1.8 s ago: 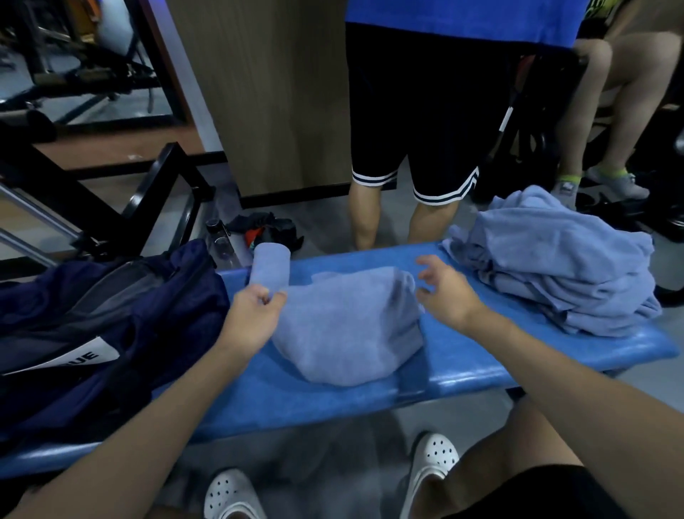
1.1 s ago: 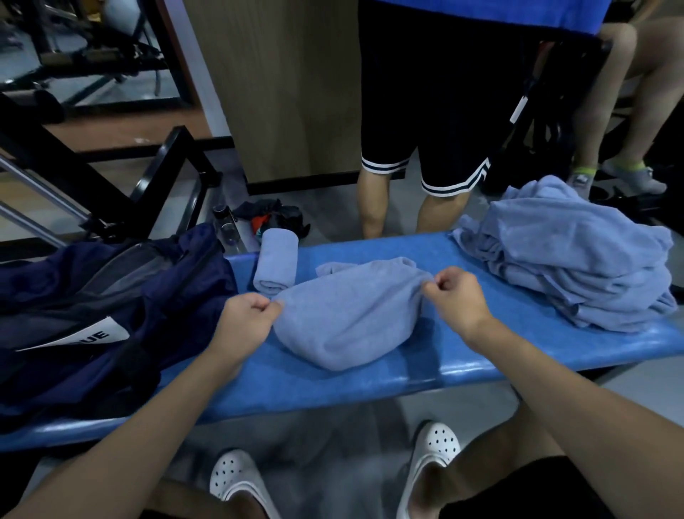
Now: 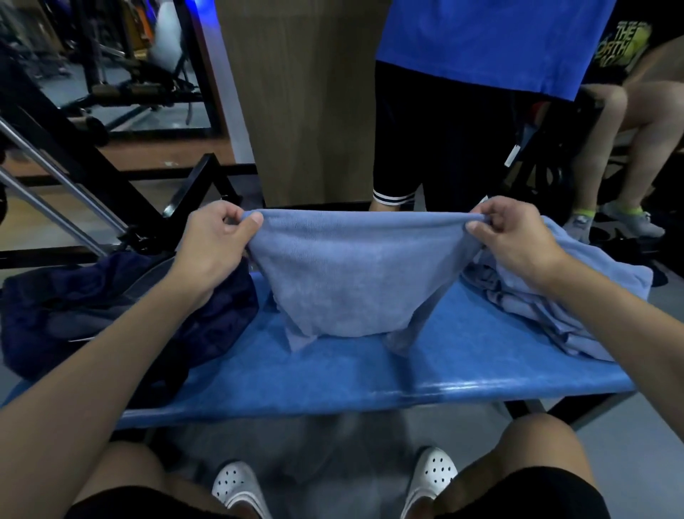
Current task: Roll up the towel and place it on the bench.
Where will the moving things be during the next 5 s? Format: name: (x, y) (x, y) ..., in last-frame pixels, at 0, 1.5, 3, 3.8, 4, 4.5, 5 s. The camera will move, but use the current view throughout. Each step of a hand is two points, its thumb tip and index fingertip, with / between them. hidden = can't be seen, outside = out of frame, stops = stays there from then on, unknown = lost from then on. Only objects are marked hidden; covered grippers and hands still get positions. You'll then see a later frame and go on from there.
light blue towel: (359, 273) (372, 286) (386, 348) (386, 359) stops
left hand: (257, 211)/(253, 222) (256, 247)/(260, 241) (305, 341)/(310, 355) (340, 322)/(346, 327) (339, 310)/(342, 296) (344, 309)/(346, 304) (349, 312)/(345, 308)
right hand: (469, 221)/(469, 222) (485, 215)/(487, 230) (470, 359)/(468, 365) (440, 334)/(440, 336) (440, 315)/(438, 306) (448, 318)/(450, 318) (449, 318)/(451, 321)

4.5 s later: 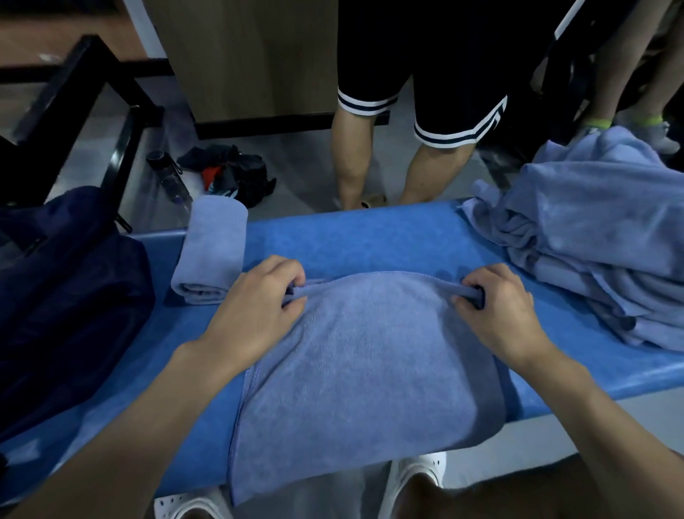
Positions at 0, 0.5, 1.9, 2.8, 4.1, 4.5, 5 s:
light blue towel: (371, 375) (371, 376) (437, 448) (455, 418) (426, 404) (430, 390) (446, 452)
left hand: (297, 297)/(299, 291) (306, 301)/(298, 299) (164, 313)/(91, 342) (59, 264)/outside outside outside (5, 243)/(30, 249)
right hand: (457, 297)/(462, 301) (459, 297)/(463, 304) outside outside outside outside outside

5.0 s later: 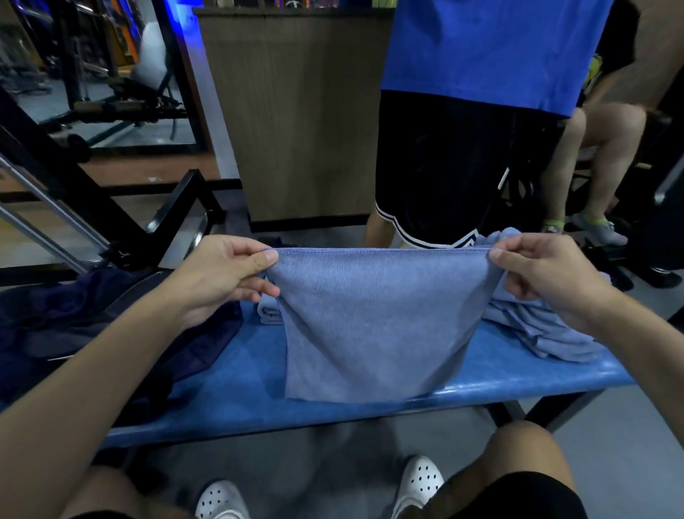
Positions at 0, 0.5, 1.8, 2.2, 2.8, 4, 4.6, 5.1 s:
light blue towel: (381, 321) (383, 256) (377, 347) (377, 347) (377, 345) (372, 344) (366, 352) (360, 366)
left hand: (278, 254)/(277, 257) (290, 220)/(293, 223) (312, 311)/(312, 319) (312, 307)/(308, 314) (312, 306)/(307, 312) (352, 337)/(354, 315) (341, 350)/(334, 332) (344, 346)/(340, 344)
right hand: (490, 251)/(495, 261) (488, 221)/(486, 227) (439, 315)/(438, 320) (438, 314)/(438, 320) (435, 311)/(437, 317) (394, 340)/(394, 322) (406, 337)/(412, 329) (385, 337)/(391, 328)

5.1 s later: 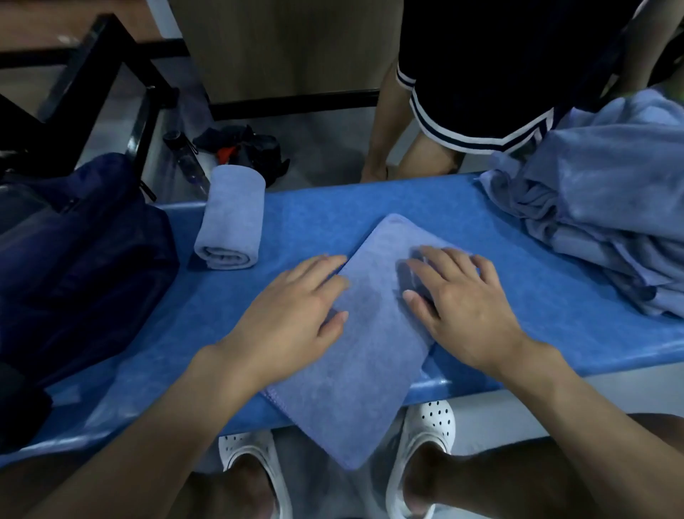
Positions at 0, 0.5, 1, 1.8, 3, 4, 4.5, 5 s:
left hand: (342, 312)/(336, 302) (349, 317)/(348, 292) (325, 263)/(311, 265) (319, 239)/(315, 233) (313, 285)/(316, 282) (336, 285)/(330, 258) (337, 275)/(338, 244) (340, 295)/(340, 267)
right hand: (410, 291)/(416, 272) (394, 287)/(395, 266) (401, 256)/(415, 234) (407, 250)/(416, 246) (407, 282)/(400, 274) (399, 291)/(405, 252) (397, 278)/(408, 252) (399, 293)/(398, 274)

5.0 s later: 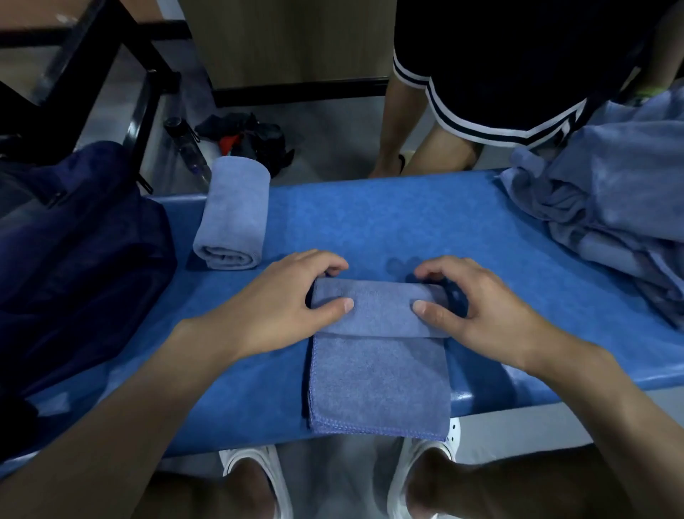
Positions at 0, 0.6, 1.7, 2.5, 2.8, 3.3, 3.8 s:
light blue towel: (379, 351) (379, 303) (367, 317) (300, 220) (292, 215) (275, 209) (276, 205)
left hand: (350, 302)/(351, 270) (347, 291)/(351, 256) (264, 227)/(273, 206) (232, 234)/(229, 200) (238, 237)/(234, 199) (227, 229)/(218, 201) (285, 191)/(287, 170)
right hand: (415, 303)/(413, 280) (409, 291)/(409, 253) (390, 341)/(382, 290) (294, 216)/(326, 222) (279, 221)/(302, 183) (257, 215)/(285, 177) (336, 221)/(347, 211)

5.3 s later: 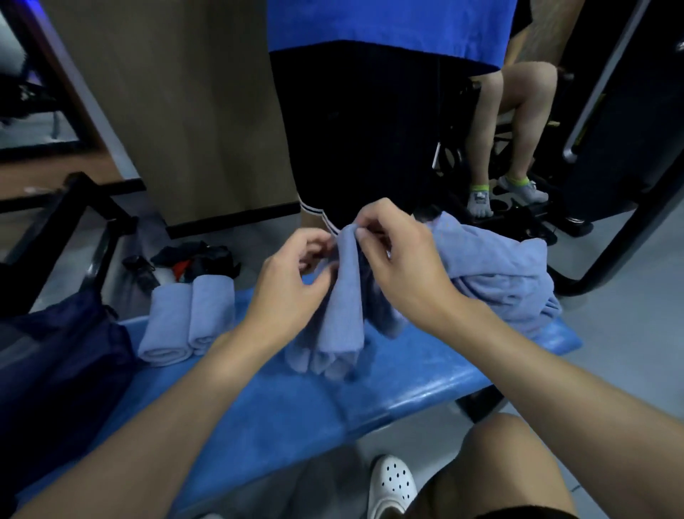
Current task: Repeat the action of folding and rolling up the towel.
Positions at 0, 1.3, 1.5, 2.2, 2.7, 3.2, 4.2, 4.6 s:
light blue towel: (340, 310) (305, 352) (303, 349) (349, 352) (363, 355) (366, 361) (332, 373) (333, 371)
left hand: (334, 260)/(339, 249) (251, 364)/(235, 360) (252, 370)/(241, 385) (290, 344)/(270, 346) (282, 322)/(280, 342) (292, 346)/(289, 356) (246, 366)/(241, 394) (253, 367)/(254, 372)
right hand: (362, 228)/(360, 231) (295, 371)/(330, 390) (323, 353)/(339, 368) (427, 318)/(428, 333) (438, 328)/(435, 329) (443, 325)/(434, 329) (420, 359)/(415, 340) (411, 355)/(405, 348)

